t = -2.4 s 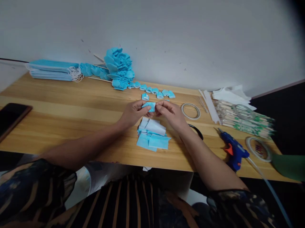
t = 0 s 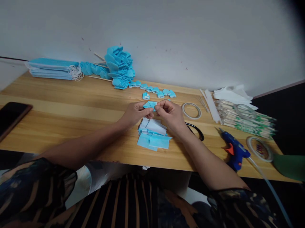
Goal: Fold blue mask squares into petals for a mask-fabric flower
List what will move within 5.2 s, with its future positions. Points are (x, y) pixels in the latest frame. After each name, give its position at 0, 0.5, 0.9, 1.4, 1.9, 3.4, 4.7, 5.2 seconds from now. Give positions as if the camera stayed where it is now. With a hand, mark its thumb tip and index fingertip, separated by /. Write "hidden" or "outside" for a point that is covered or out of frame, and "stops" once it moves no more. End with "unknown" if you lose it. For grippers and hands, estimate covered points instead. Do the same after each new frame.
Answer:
left hand: (155, 109)/(151, 113) (156, 109)/(152, 112) (153, 105)/(149, 109) (156, 108)/(149, 110) (154, 107)/(149, 109) (151, 104)/(147, 106) (154, 108)/(150, 110) (152, 109)/(149, 110)
right hand: (154, 107)/(156, 111) (154, 106)/(156, 111) (156, 106)/(158, 109) (155, 108)/(156, 111) (158, 102)/(157, 108) (173, 116)/(173, 117) (159, 104)/(157, 107) (162, 104)/(159, 107)

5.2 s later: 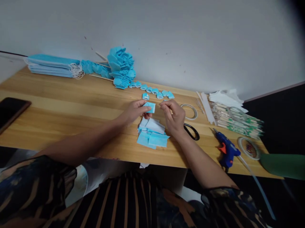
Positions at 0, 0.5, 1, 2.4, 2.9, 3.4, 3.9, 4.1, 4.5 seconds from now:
blue mask square folded into a petal: (150, 108) (150, 104) (147, 101) (150, 106) (151, 108) (151, 109) (153, 109) (153, 110) (155, 106)
left hand: (153, 108)/(150, 109) (152, 105)/(152, 105) (150, 102)/(149, 101) (154, 109)/(149, 110) (154, 111)/(150, 112) (153, 111)/(151, 113) (153, 111)/(151, 113) (154, 112)/(151, 114) (157, 110)/(150, 112)
right hand: (162, 104)/(159, 107) (161, 104)/(159, 107) (160, 108)/(154, 101) (155, 110)/(156, 112) (155, 110)/(155, 111) (156, 110)/(157, 112) (154, 109)/(160, 109) (153, 110)/(153, 104) (154, 107)/(158, 108)

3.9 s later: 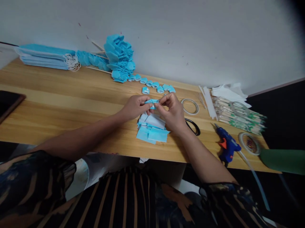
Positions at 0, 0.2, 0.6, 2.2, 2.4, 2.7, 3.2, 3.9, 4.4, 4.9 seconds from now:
blue mask square folded into a petal: (152, 103) (153, 104) (155, 100) (151, 97) (153, 98) (154, 98) (155, 98) (154, 99) (155, 102) (155, 102)
left hand: (153, 106)/(151, 108) (154, 106)/(151, 108) (157, 104)/(150, 107) (152, 99)/(147, 105) (153, 99)/(149, 106) (154, 100)/(150, 108) stops
right hand: (154, 103)/(161, 103) (153, 104)/(153, 98) (154, 101)/(158, 102) unknown

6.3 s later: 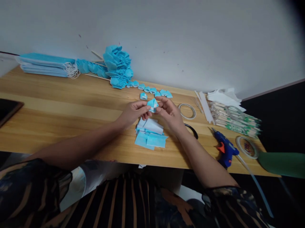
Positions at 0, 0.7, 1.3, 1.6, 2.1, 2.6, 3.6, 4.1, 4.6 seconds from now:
blue mask square folded into a petal: (152, 106) (153, 110) (154, 105) (153, 107) (129, 89) hidden hidden hidden (130, 97)
folded blue petal: (143, 96) (143, 96) (143, 96) (143, 96) (143, 96) (143, 96) (146, 103) (141, 97) (137, 91)
folded blue petal: (164, 102) (164, 102) (164, 102) (164, 102) (164, 102) (164, 102) (162, 102) (148, 100) (147, 97)
left hand: (153, 107)/(150, 111) (154, 113)/(148, 116) (151, 108)/(147, 111) (150, 109)/(146, 111) (129, 93)/(126, 93) (146, 98)/(144, 93) (138, 106)/(144, 101) (137, 100)/(141, 92) (125, 100)/(128, 100)
right hand: (155, 107)/(154, 98) (155, 107)/(154, 101) (151, 111)/(151, 100) (154, 107)/(152, 101) (170, 96)/(170, 92) (176, 94)/(174, 90) (167, 104)/(162, 102) (153, 95)/(144, 94) (145, 100)/(145, 97)

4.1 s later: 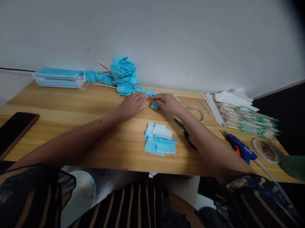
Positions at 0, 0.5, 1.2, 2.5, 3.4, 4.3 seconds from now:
blue mask square folded into a petal: hidden (137, 104) (137, 97) (134, 96) stops
folded blue petal: (148, 103) (143, 97) stops
folded blue petal: (155, 106) (153, 102) (150, 99) stops
left hand: (143, 106)/(147, 98) (132, 106)/(135, 107) (137, 107)/(140, 107) (199, 200)/(199, 200) (158, 100)/(161, 95) (143, 113)/(147, 109)
right hand: (160, 100)/(150, 100) (151, 106)/(151, 102) (169, 98)/(165, 96) (161, 100)/(161, 88) (164, 97)/(162, 89) (141, 94)/(137, 86)

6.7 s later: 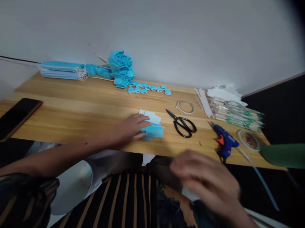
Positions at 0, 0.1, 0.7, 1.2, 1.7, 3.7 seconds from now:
thin white tape roll: (185, 106) (185, 106) (184, 105) (175, 98) (171, 106) (148, 91)
black scissors: (180, 123) (180, 123) (180, 123) (180, 123) (180, 123) (147, 104)
left hand: (145, 134)/(151, 126) (142, 133)/(147, 126) (149, 122)/(154, 119) (164, 103)/(162, 103) (164, 106)/(158, 108) (132, 85)/(134, 88)
right hand: (176, 166)/(170, 159) (175, 136)/(170, 137) (185, 110)/(185, 111) (178, 109)/(175, 109) (177, 103)/(172, 105) (138, 97)/(135, 103)

